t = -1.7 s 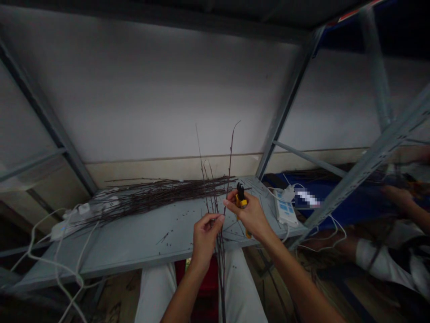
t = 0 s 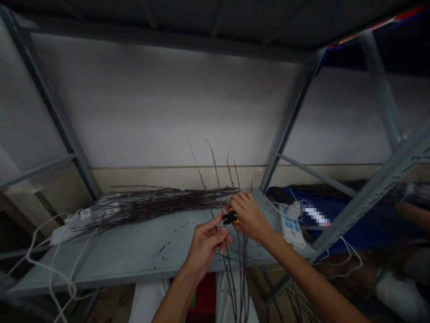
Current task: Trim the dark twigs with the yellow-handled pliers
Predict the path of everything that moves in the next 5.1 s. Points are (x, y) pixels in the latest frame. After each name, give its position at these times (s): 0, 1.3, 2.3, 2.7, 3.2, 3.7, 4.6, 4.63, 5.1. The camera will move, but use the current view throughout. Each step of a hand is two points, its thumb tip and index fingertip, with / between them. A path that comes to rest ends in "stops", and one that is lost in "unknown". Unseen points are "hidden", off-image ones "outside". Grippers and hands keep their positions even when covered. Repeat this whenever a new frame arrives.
yellow-handled pliers: (234, 217) (240, 196) (239, 197) (248, 186) (244, 184) (256, 167) (260, 172) (259, 173) (248, 187)
dark branching twig: (228, 247) (224, 224) (222, 225) (220, 220) (219, 217) (226, 213) (224, 213) (223, 213) (217, 214)
left hand: (227, 229)/(226, 212) (226, 213)/(232, 213) (227, 210)/(230, 210) (225, 209)/(228, 209) (226, 211)/(229, 212) (233, 200)/(236, 198) (233, 198)/(234, 196) (232, 198)/(233, 196) (228, 197)/(230, 193)
right hand: (233, 213)/(229, 211) (222, 194)/(224, 200) (244, 197)/(239, 197) (228, 187)/(230, 191) (226, 181)/(227, 186) (234, 165)/(234, 173) (256, 178)/(266, 173) (256, 179)/(265, 176) (232, 184)/(242, 188)

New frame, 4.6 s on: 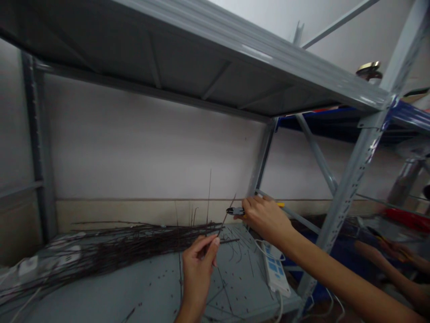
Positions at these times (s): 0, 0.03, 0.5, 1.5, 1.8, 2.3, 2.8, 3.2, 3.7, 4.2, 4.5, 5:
yellow-handled pliers: (242, 211) (241, 211) (232, 226) (220, 226) (222, 231) (247, 231) (241, 229) (234, 227) (230, 226) (234, 221) (240, 221) (230, 217)
dark branching twig: (210, 256) (209, 256) (202, 257) (197, 263) (197, 265) (209, 256) (210, 259) (207, 257) (203, 259) (193, 255) (192, 253) (195, 254)
left hand: (219, 239)/(219, 236) (218, 238)/(218, 235) (214, 237)/(215, 232) (208, 240)/(210, 240) (207, 240)/(209, 242) (218, 241)/(214, 243) (221, 239)/(218, 243) (219, 240)/(216, 243) (217, 241)/(214, 244) (204, 236)/(202, 239) (202, 236)/(200, 238) (205, 238)/(202, 241)
right hand: (238, 217)/(246, 212) (238, 217)/(246, 214) (218, 222)/(227, 226) (226, 224)/(224, 225) (228, 230)/(227, 233) (231, 225)/(231, 228) (233, 236)/(240, 231) (227, 235)/(234, 228) (221, 233)/(231, 230) (217, 221)/(229, 234) (225, 220)/(235, 229) (217, 222)/(230, 225)

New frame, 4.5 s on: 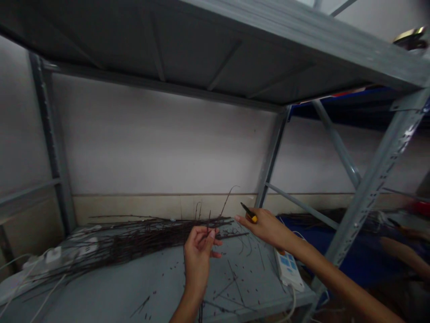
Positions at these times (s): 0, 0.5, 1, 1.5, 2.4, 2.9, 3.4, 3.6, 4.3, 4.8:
yellow-handled pliers: (252, 216) (241, 213) (245, 207) (252, 200) (246, 200) (240, 198) (232, 226) (210, 227) (231, 244) (243, 208)
dark branching twig: (203, 248) (207, 249) (207, 249) (208, 249) (205, 249) (205, 249) (195, 258) (195, 261) (206, 256) (217, 243)
left hand: (213, 231)/(211, 233) (217, 233)/(213, 236) (216, 235)/(212, 238) (216, 235)/(212, 238) (214, 236)/(211, 239) (213, 237)/(211, 240) (195, 239)/(192, 238) (193, 252)/(190, 245) (207, 215)/(205, 214) (220, 220)/(220, 222)
right hand: (236, 215)/(246, 224) (228, 217)/(242, 220) (232, 212)/(244, 216) (239, 204)/(250, 211) (232, 206)/(242, 205) (229, 198)/(239, 204) (216, 220)/(221, 233) (195, 229)/(203, 228) (213, 239)/(213, 247) (230, 206)/(237, 211)

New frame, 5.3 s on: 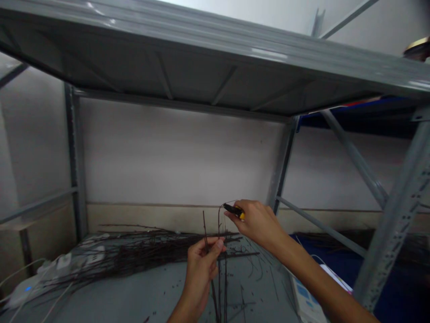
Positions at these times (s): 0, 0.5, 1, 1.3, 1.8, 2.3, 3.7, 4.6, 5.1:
yellow-handled pliers: (239, 213) (236, 211) (233, 209) (242, 211) (224, 233) (229, 253) (236, 233) (236, 265) (251, 276)
dark branching twig: (216, 265) (215, 264) (215, 270) (211, 283) (210, 280) (214, 274) (219, 287) (212, 276) (221, 289)
left hand: (221, 240)/(223, 241) (219, 241)/(221, 242) (221, 245)/(222, 247) (204, 246)/(206, 246) (200, 243)/(203, 246) (218, 237)/(217, 237) (221, 245)/(222, 249) (211, 236)/(208, 231) (224, 244)/(220, 244)
right hand: (228, 211)/(236, 215) (226, 209)/(234, 214) (220, 205)/(230, 214) (228, 212)/(235, 222) (211, 235)/(216, 244) (213, 251)/(215, 252) (234, 233)/(239, 237) (219, 256)/(222, 262) (234, 263)/(231, 275)

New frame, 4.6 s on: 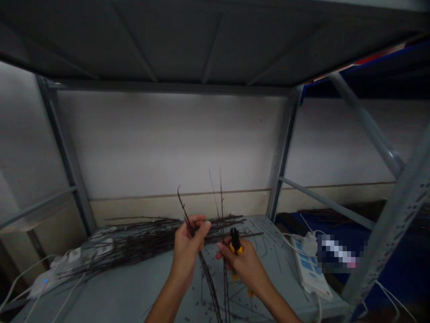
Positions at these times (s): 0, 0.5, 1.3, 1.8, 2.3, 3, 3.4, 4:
yellow-handled pliers: (237, 248) (252, 257) (244, 227) (241, 226) (244, 208) (257, 211) (257, 204) (251, 199)
dark branching twig: (212, 260) (221, 272) (219, 266) (219, 261) (222, 255) (223, 261) (226, 263) (223, 273)
left hand: (207, 222)/(205, 218) (222, 228)/(219, 229) (231, 235)/(228, 235) (233, 238)/(230, 238) (231, 236)/(229, 238) (231, 234)/(233, 243) (236, 237)/(236, 246) (233, 238)/(233, 246)
right hand: (218, 240)/(223, 245) (233, 246)/(232, 257) (241, 228)/(244, 226) (238, 227)/(243, 231) (227, 204)/(225, 207) (248, 207)/(249, 210) (252, 203)/(253, 204) (242, 200)/(251, 204)

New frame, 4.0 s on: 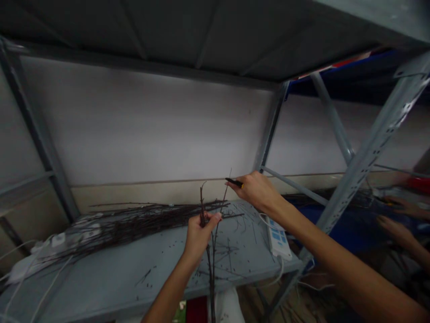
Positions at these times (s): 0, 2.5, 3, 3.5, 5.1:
yellow-handled pliers: (237, 183) hidden hidden (261, 241) (218, 290)
dark branching twig with buds: hidden hidden (197, 206) (196, 224) (204, 212)
left hand: (220, 215)/(219, 223) (219, 222)/(219, 215) (219, 202)/(222, 199) (228, 233)/(235, 226) (202, 314)/(203, 281)

